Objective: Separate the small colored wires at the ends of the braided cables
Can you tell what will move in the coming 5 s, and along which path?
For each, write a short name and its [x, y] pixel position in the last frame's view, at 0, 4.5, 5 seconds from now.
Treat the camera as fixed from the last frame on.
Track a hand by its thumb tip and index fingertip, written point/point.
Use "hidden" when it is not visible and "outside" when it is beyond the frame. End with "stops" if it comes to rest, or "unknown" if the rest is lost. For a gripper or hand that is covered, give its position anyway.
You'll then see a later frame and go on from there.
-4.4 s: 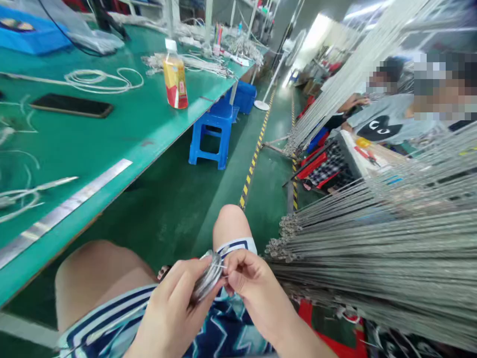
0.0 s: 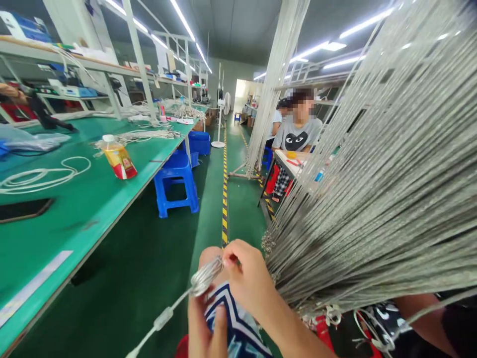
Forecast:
coiled silver braided USB cable: [206, 275] hidden [218, 303]

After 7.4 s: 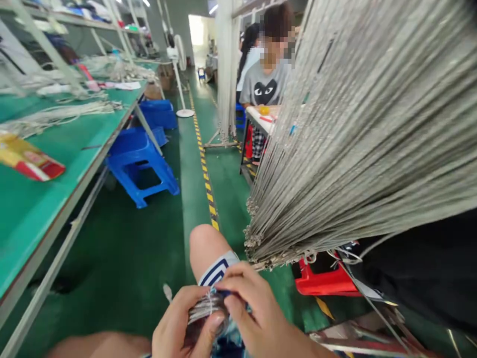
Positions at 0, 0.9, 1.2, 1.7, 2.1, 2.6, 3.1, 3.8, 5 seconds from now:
coiled silver braided USB cable: [206, 306] [170, 331] [182, 357] [187, 353] [205, 326] [212, 337] outside outside outside
right hand: [230, 301]/[213, 287] [188, 331]/[203, 337] [187, 344]/[204, 343] [215, 312]/[215, 314] [229, 310]/[219, 304] [245, 320]/[234, 326] [219, 329]/[223, 337] outside outside

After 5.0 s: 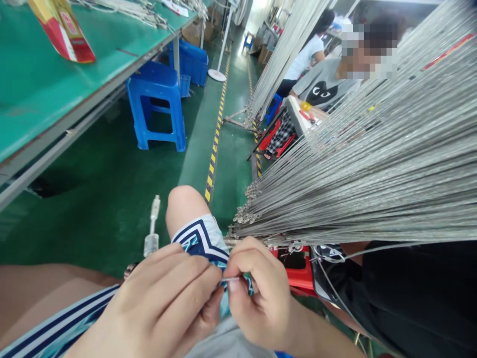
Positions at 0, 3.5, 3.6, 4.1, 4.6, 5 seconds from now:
coiled silver braided USB cable: [212, 288] [210, 230] [209, 235] [211, 239] [215, 235] [214, 234]
left hand: [209, 287]/[221, 280] [209, 232]/[218, 223] [206, 235]/[215, 225] [216, 240]/[216, 231] [204, 240]/[220, 226] [210, 243]/[224, 233]
right hand: [230, 282]/[228, 281] [212, 218]/[216, 231] [213, 220]/[218, 231] [229, 231]/[228, 241] [224, 229]/[222, 232] [220, 233]/[223, 238]

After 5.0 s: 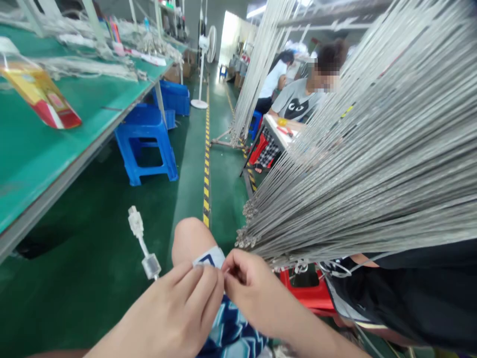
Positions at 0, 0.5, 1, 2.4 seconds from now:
coiled silver braided USB cable: [209, 283] [182, 298] [144, 317] outside

